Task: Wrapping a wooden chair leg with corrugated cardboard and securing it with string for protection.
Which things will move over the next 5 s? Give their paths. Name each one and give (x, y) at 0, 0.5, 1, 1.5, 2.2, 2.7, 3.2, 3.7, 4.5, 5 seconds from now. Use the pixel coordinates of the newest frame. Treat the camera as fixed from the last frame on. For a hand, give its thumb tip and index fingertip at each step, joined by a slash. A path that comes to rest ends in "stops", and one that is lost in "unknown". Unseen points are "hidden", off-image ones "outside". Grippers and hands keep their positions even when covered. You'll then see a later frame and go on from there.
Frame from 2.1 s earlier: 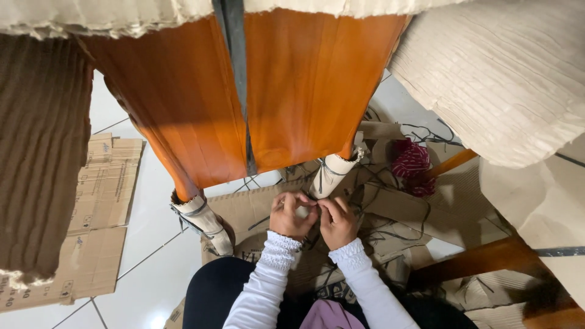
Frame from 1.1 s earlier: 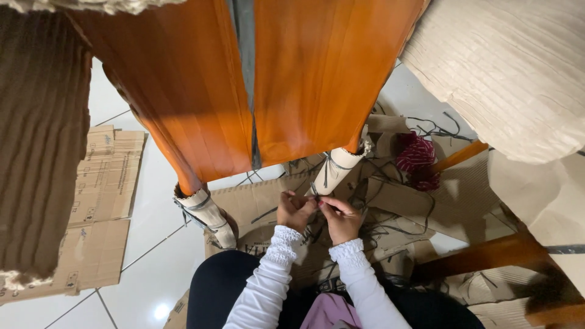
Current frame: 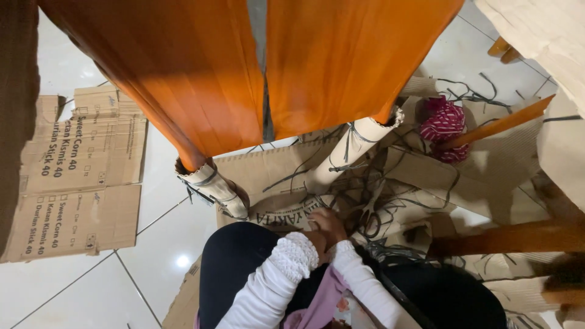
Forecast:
dark gray raffia strand: hidden hidden hidden (330, 210) (384, 201) (374, 196) (353, 182) (338, 182) (337, 188) (332, 192)
left hand: (329, 253)/(321, 239) (322, 247)/(308, 232) (319, 239)/(306, 218) (310, 198)/(313, 199) (321, 192)/(314, 181) (337, 186)/(321, 175) (336, 187)/(324, 179) (344, 188)/(327, 163) (336, 184)/(319, 172) (325, 176)/(320, 174)
right hand: (311, 224)/(308, 218) (289, 194)/(286, 178) (302, 223)/(303, 210) (351, 218)/(349, 215) (401, 210)/(402, 206) (391, 203)/(388, 201) (370, 182)/(365, 177) (347, 180)/(340, 175) (348, 190)/(348, 186) (338, 199)/(333, 195)

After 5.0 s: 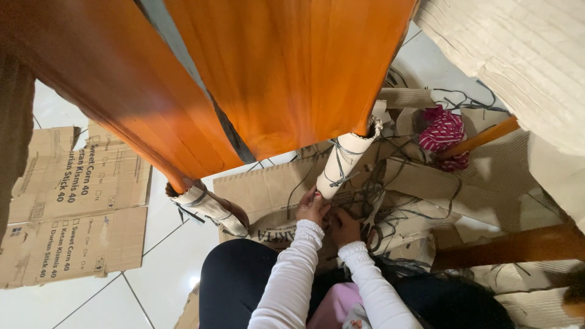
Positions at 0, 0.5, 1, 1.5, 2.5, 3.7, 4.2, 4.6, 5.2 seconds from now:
left hand: (320, 192)/(315, 189) (316, 200)/(307, 200) (324, 209)/(324, 206) (328, 210)/(333, 205) (321, 207)/(325, 203) (321, 213)/(322, 210) stops
right hand: (334, 214)/(329, 210) (325, 215)/(325, 212) (333, 208)/(330, 208) (333, 217)/(331, 216) (326, 204)/(329, 202) (323, 203)/(325, 207) (330, 208)/(328, 212) (334, 207)/(331, 203) (327, 205)/(329, 205)

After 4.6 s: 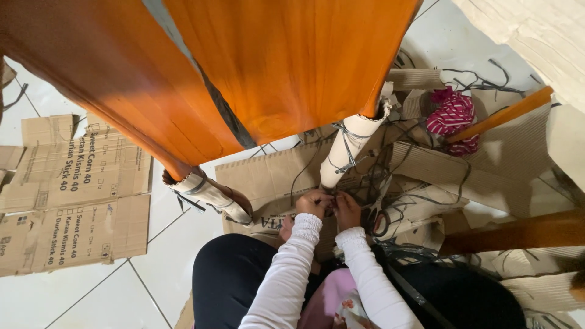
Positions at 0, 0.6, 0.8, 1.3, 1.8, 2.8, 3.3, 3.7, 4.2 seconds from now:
left hand: (330, 199)/(331, 196) (326, 200)/(328, 198) (327, 200)/(329, 198) (327, 195)/(324, 191) (316, 187)/(313, 188) (329, 193)/(323, 188) (326, 192)/(321, 187) (328, 191)/(318, 187) (323, 189)/(320, 188)
right hand: (338, 194)/(335, 191) (330, 192)/(333, 193) (336, 194)/(339, 201) (338, 191)/(340, 192) (341, 183)/(341, 183) (332, 189)/(332, 187) (337, 187)/(341, 185) (339, 193)/(336, 193) (331, 193)/(330, 194)

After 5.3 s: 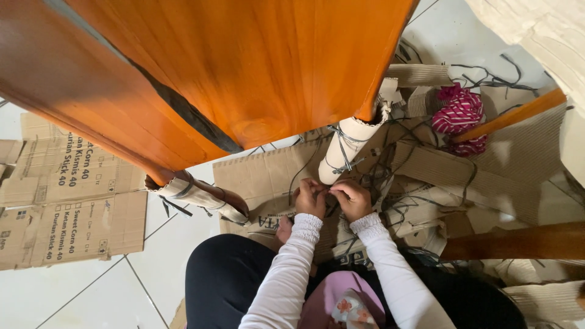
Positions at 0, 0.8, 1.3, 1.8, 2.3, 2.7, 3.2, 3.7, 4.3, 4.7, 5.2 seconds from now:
dark gray raffia strand: (327, 190) (326, 189) (327, 188) (327, 191) (326, 191) (322, 191) hidden hidden hidden (371, 206) (335, 206)
left hand: (324, 192)/(316, 186) (325, 197)/(314, 179) (325, 196)/(312, 180) (323, 195)/(304, 177) (326, 192)/(311, 186) (317, 190)/(305, 185) (349, 233)/(339, 219) (351, 260)/(349, 239) (364, 234)/(363, 229) (343, 205)/(354, 213) (341, 213)/(336, 206)
right hand: (331, 188)/(331, 188) (332, 187)/(328, 185) (335, 189)/(330, 188) (334, 190)/(328, 190) (331, 191)/(330, 186) (348, 189)/(348, 176) (366, 231)/(376, 214) (405, 222)/(406, 211) (395, 233)/(391, 214) (405, 211)/(404, 208) (386, 210)/(386, 208)

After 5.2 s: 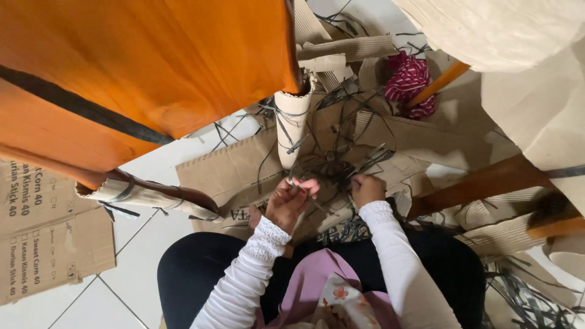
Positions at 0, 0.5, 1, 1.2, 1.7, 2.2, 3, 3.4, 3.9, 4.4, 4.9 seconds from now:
metal scissors with black handles: (360, 169) (361, 171) (383, 148) (373, 147) (332, 191) (316, 205) (378, 193) (330, 249) (325, 235) stops
dark gray raffia strand: (298, 184) (297, 191) (301, 195) (301, 195) (302, 193) (296, 197) (307, 192) (299, 191) stops
left hand: (305, 189)/(299, 183) (309, 199)/(301, 191) (310, 208)/(305, 198) (312, 203)/(306, 197) (332, 201)/(307, 197) (324, 199)/(317, 199) (314, 195)/(296, 191) (304, 193)/(281, 192) (316, 199)/(293, 194) (323, 200)/(300, 185) (320, 198)/(301, 186)
right hand: (353, 182)/(353, 180) (355, 184)/(356, 191) (371, 163)/(375, 161) (381, 162)/(385, 158) (357, 195)/(356, 194) (353, 200)/(360, 192) (352, 205)/(364, 201) (340, 258)/(328, 267) (336, 240)/(323, 253) (336, 241)/(328, 256) (339, 239)/(332, 260)

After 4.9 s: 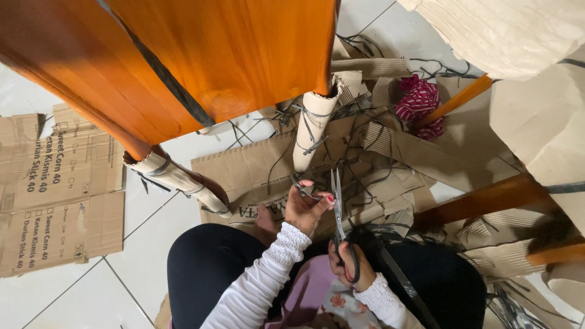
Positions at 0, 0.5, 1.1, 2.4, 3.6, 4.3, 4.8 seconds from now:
metal scissors with black handles: (339, 226) (371, 202) (357, 195) (388, 196) (383, 182) (339, 207) (365, 196)
dark gray raffia strand: (311, 192) (319, 200) (325, 202) (320, 188) (327, 196) (308, 200) (325, 202)
left hand: (330, 200)/(312, 188) (338, 208)/(322, 194) (327, 199)/(320, 195) (294, 192)/(289, 194) (296, 193)/(293, 196) (302, 196)/(303, 203) (318, 202)/(313, 207)
right hand: (346, 240)/(336, 262) (334, 218)/(339, 208) (335, 214)/(336, 209) (357, 205)/(358, 196) (370, 191)/(377, 196) (323, 219)/(328, 219) (337, 204)/(339, 204)

